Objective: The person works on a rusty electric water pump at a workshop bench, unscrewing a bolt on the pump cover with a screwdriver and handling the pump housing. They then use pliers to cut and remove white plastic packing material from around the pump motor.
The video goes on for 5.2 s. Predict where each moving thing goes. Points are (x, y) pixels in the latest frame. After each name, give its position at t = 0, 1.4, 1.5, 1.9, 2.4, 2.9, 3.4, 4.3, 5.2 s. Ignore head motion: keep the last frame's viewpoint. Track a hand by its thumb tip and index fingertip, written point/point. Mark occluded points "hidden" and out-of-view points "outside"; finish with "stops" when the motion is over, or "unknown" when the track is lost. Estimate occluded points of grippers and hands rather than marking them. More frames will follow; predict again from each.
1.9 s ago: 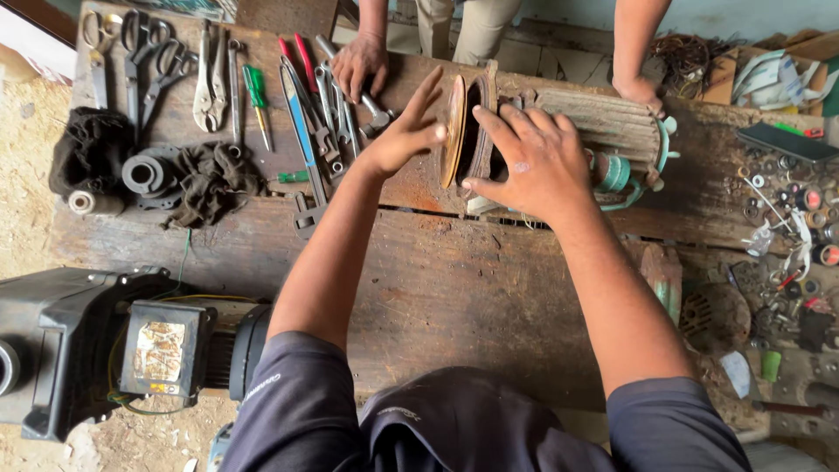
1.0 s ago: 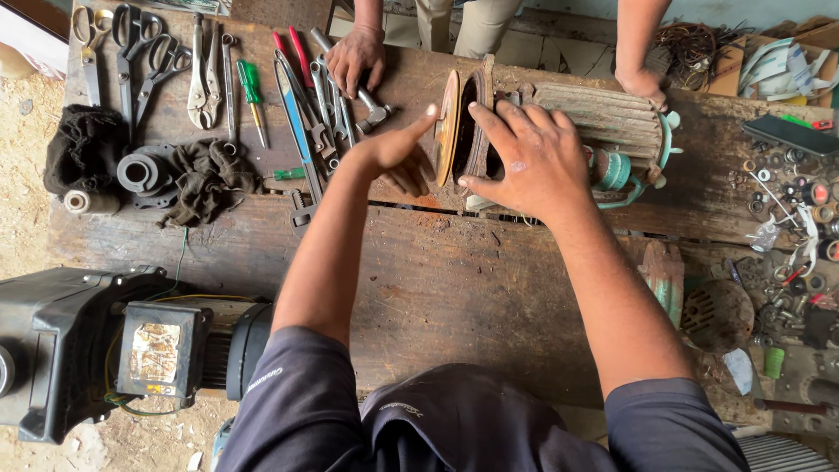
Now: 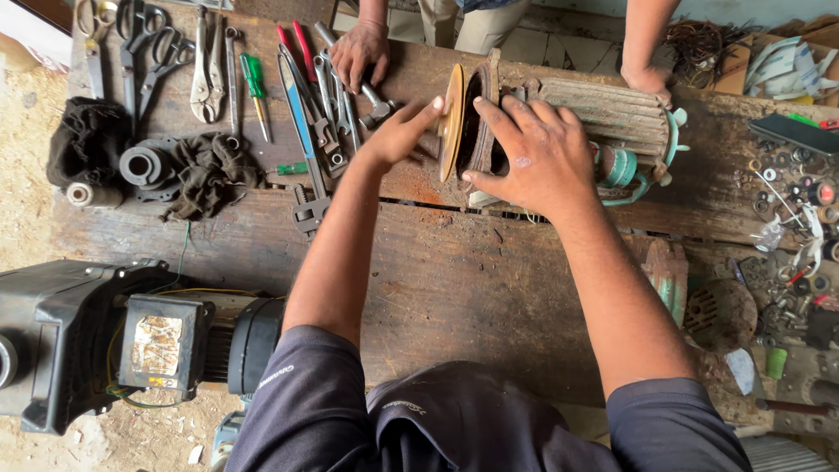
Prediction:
rusty brass impeller disc: (451, 123) (422, 140) (418, 148) (364, 191) (368, 295) (419, 375) (531, 358) (585, 342) (585, 342)
rusty teal pump motor: (582, 131) (582, 131) (582, 131) (582, 131) (582, 131) (582, 131) (582, 131) (582, 131) (554, 128)
left hand: (443, 101)/(435, 106) (395, 85)/(430, 101) (385, 90)/(443, 102) (300, 162)/(356, 147) (290, 300)/(356, 278) (372, 386)/(435, 383) (399, 397)/(415, 385) (357, 387)/(364, 376) (299, 336)/(274, 315)
right hand: (469, 184)/(483, 98) (441, 183)/(452, 98) (438, 183)/(450, 100) (434, 191)/(442, 113) (380, 373)/(381, 342) outside/(430, 455) (530, 398)/(546, 384) (429, 431)/(429, 422) (468, 173)/(477, 147)

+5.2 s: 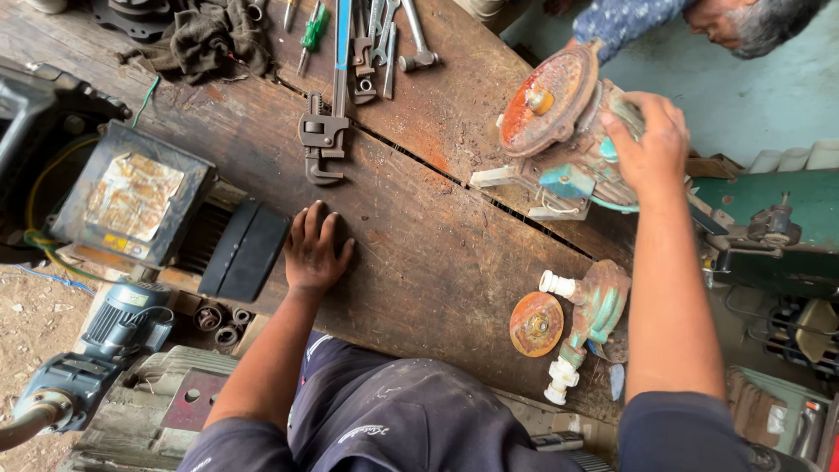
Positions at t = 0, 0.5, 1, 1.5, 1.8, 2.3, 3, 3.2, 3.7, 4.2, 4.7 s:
rusty teal pump motor: (583, 135) (593, 135) (582, 136) (573, 141) (573, 135) (633, 134) (635, 147) (634, 147) (631, 141) stops
left hand: (353, 236)/(335, 207) (350, 224)/(331, 191) (355, 239)/(335, 207) (374, 251)/(353, 219) (388, 255)/(368, 221) (532, 143)/(527, 124) (527, 144)/(529, 122) stops
right hand: (607, 123)/(623, 105) (608, 112)/(622, 94) (610, 125)/(627, 107) (614, 144)/(633, 128) (610, 144)/(630, 127) (633, 113)/(645, 95) (634, 100)/(647, 85) (633, 100)/(647, 86) (630, 100)/(649, 89) (639, 106)/(652, 91) (633, 100)/(651, 85)

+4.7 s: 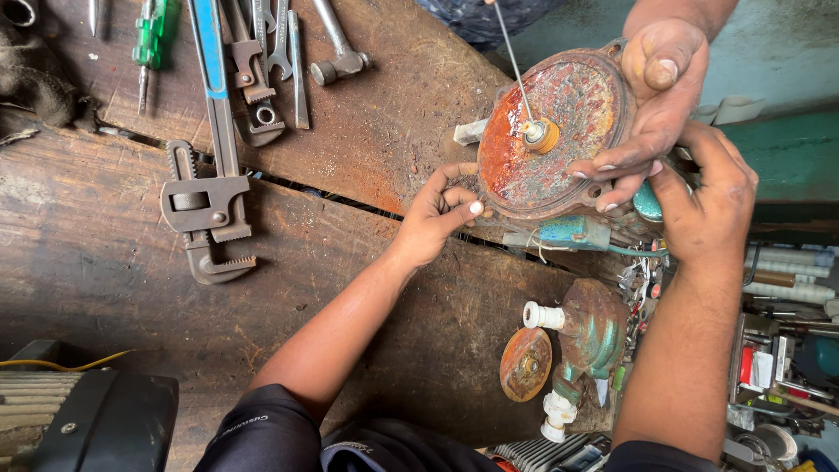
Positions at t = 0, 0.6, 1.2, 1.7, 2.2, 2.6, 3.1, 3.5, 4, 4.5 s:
rusty teal pump motor: (587, 157) (590, 160) (589, 155) (593, 153) (600, 163) (603, 165) (605, 166) (599, 170) stops
left hand: (477, 208)/(476, 170) (555, 261)/(519, 156) (561, 223)/(539, 146) (539, 204)/(549, 146) (543, 198)/(528, 148) (557, 156)/(541, 124) (540, 163)/(499, 133) (472, 259)/(460, 261) (462, 249)/(447, 261) (460, 249)/(446, 260)
right hand: (650, 158)/(674, 131) (650, 155)/(671, 143) (655, 159)/(668, 145) (658, 161)/(678, 154) (674, 164)/(680, 148) (671, 163)/(684, 147) (679, 168)/(687, 151) (673, 171)/(684, 156) (677, 170)/(682, 158) (669, 172)/(684, 155)

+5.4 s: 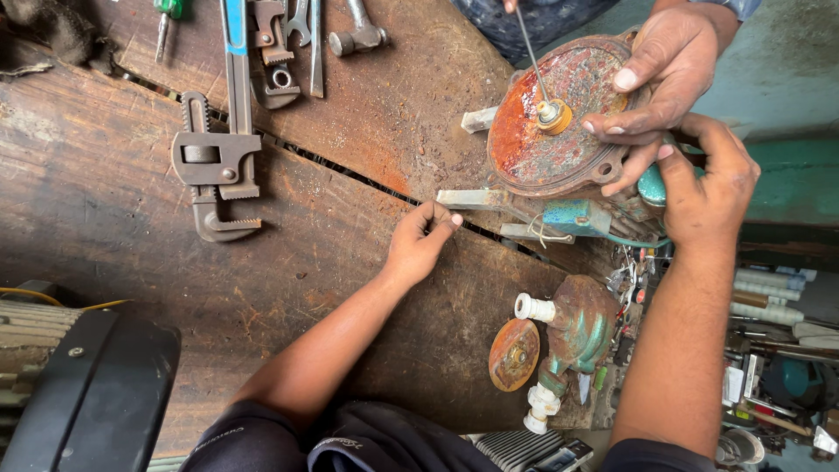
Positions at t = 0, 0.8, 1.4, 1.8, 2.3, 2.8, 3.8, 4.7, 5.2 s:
left hand: (457, 220)/(444, 231) (456, 221)/(446, 232) (456, 217)/(441, 227) (465, 224)/(445, 230) (544, 203)/(531, 131) (517, 181)/(543, 123) (512, 187)/(542, 127) (512, 187)/(542, 125) (511, 188)/(553, 127)

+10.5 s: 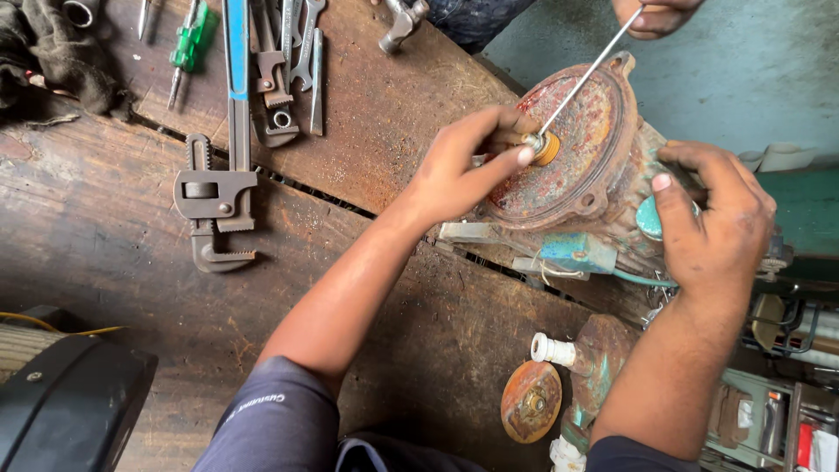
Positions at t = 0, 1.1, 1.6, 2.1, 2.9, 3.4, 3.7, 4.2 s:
rusty teal pump motor: (603, 174) (604, 175) (604, 176) (604, 177) (585, 229) stops
small shaft seal ring: (536, 143) (538, 146) (536, 144) (535, 146) (484, 395) (503, 439) (491, 423) (468, 409)
left hand: (524, 157)/(530, 124) (547, 150)/(527, 132) (544, 134)/(539, 132) (530, 134)/(525, 131) (488, 432)/(512, 346) (442, 450)/(447, 425) (464, 464)/(458, 454) (394, 413)/(397, 408)
right hand: (661, 173)/(672, 149) (667, 180)/(677, 161) (666, 180)/(676, 161) (669, 181)/(680, 164) (489, 458)/(517, 426) (496, 448)/(505, 430) (482, 432)/(497, 416) (465, 415)/(469, 398)

